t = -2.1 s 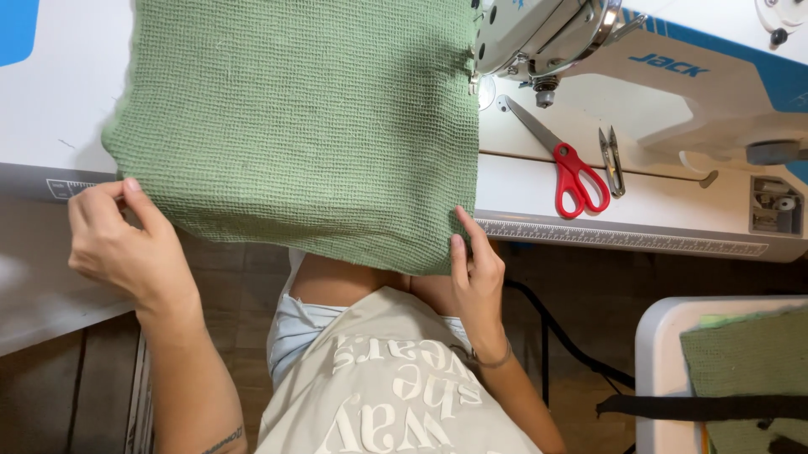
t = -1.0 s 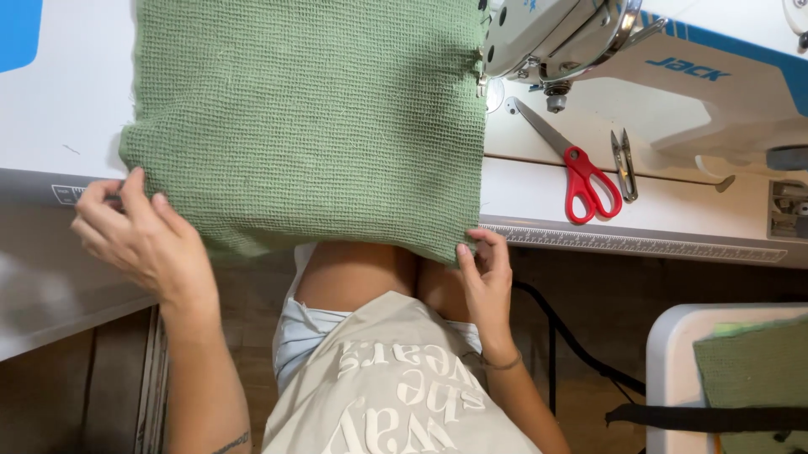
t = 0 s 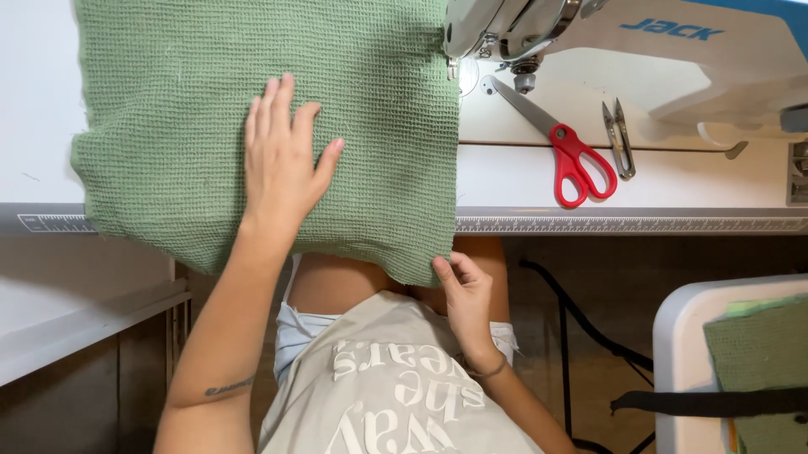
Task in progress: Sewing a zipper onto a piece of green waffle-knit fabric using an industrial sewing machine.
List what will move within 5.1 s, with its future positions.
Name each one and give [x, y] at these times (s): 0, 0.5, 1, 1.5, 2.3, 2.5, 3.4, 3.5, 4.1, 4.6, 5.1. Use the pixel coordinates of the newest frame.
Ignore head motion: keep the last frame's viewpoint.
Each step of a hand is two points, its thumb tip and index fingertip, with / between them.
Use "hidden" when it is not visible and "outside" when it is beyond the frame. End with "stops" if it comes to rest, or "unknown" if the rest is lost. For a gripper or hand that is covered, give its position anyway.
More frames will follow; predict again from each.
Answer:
green waffle-knit fabric with black zipper: [268, 95] [275, 94] [278, 99] [277, 100] [283, 94] [287, 92] [271, 102] [273, 100] [272, 102] [282, 99] [276, 104]
left hand: [348, 139]/[326, 108] [439, 292]/[445, 276] [421, 252]/[431, 265] [435, 292]/[449, 263] [447, 279]/[454, 268] [377, 193]/[355, 155] [443, 150]/[460, 106] [444, 149]/[460, 106] [442, 154]/[451, 120] [445, 155]/[444, 121] [437, 155]/[429, 113]
right hand: [437, 258]/[432, 257] [455, 265]/[450, 238] [431, 259]/[436, 253] [446, 285]/[439, 290] [445, 306]/[441, 307] [454, 297]/[448, 297] [449, 294]/[442, 291] [449, 294]/[441, 293] [446, 294]/[440, 296] [451, 296]/[446, 297] [453, 293]/[447, 295]

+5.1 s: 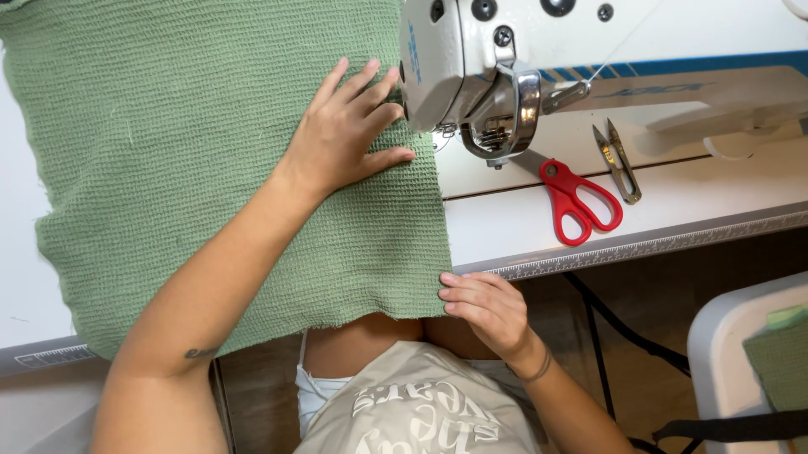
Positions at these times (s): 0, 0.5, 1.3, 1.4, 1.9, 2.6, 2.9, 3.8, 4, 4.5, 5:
green waffle-knit fabric with black zipper: [227, 149] [224, 147] [232, 157] [235, 159] [239, 155] [231, 162] [233, 158] [229, 147] [227, 75] outside outside
left hand: [411, 162]/[391, 121] [418, 174]/[411, 181] [438, 214]/[440, 162] [430, 216]/[424, 152] [420, 227]/[438, 175] [425, 231]/[439, 176] [426, 230]/[440, 177] [415, 219]/[427, 173] [411, 167]/[421, 121] [400, 59]/[408, 20] [398, 45]/[392, 35]
right hand: [453, 305]/[447, 308] [416, 328]/[411, 318] [445, 300]/[442, 295] [448, 295]/[439, 287] [457, 298]/[439, 277] [465, 299]/[442, 278] [467, 297]/[443, 277] [471, 281]/[436, 262] [467, 228]/[431, 208] [445, 119]/[417, 95] [439, 99]/[415, 74]

